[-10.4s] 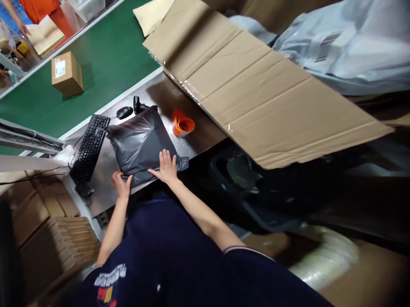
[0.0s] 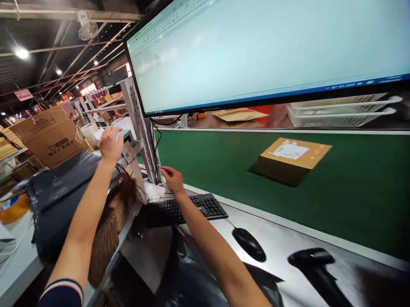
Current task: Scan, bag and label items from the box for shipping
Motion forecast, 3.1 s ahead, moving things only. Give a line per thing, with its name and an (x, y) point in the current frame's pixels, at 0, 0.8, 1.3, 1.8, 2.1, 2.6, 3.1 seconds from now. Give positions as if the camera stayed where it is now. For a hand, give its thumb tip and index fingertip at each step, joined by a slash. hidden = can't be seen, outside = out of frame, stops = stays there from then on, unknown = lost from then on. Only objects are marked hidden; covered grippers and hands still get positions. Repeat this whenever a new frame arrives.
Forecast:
white shipping label: (129, 153) (131, 148) (131, 149) (131, 149) (130, 151) (160, 216) outside
left hand: (120, 136)/(122, 132) (121, 142)/(125, 136) (119, 141)/(122, 135) (119, 139)/(121, 132) (115, 138)/(118, 131) (212, 286)/(218, 266) (190, 298)/(184, 297)
right hand: (160, 168)/(159, 169) (132, 143)/(133, 139) (132, 143)/(131, 141) (131, 142)/(131, 141) (134, 148)/(135, 148) (211, 269)/(212, 272) outside

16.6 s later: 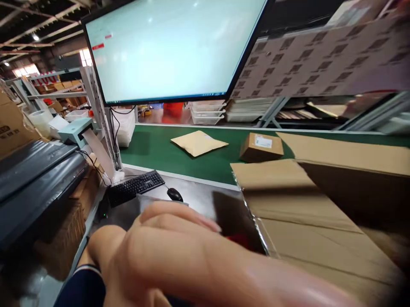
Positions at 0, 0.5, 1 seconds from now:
pale plastic-wrapped item with barcode: (151, 203) (169, 240) (159, 241)

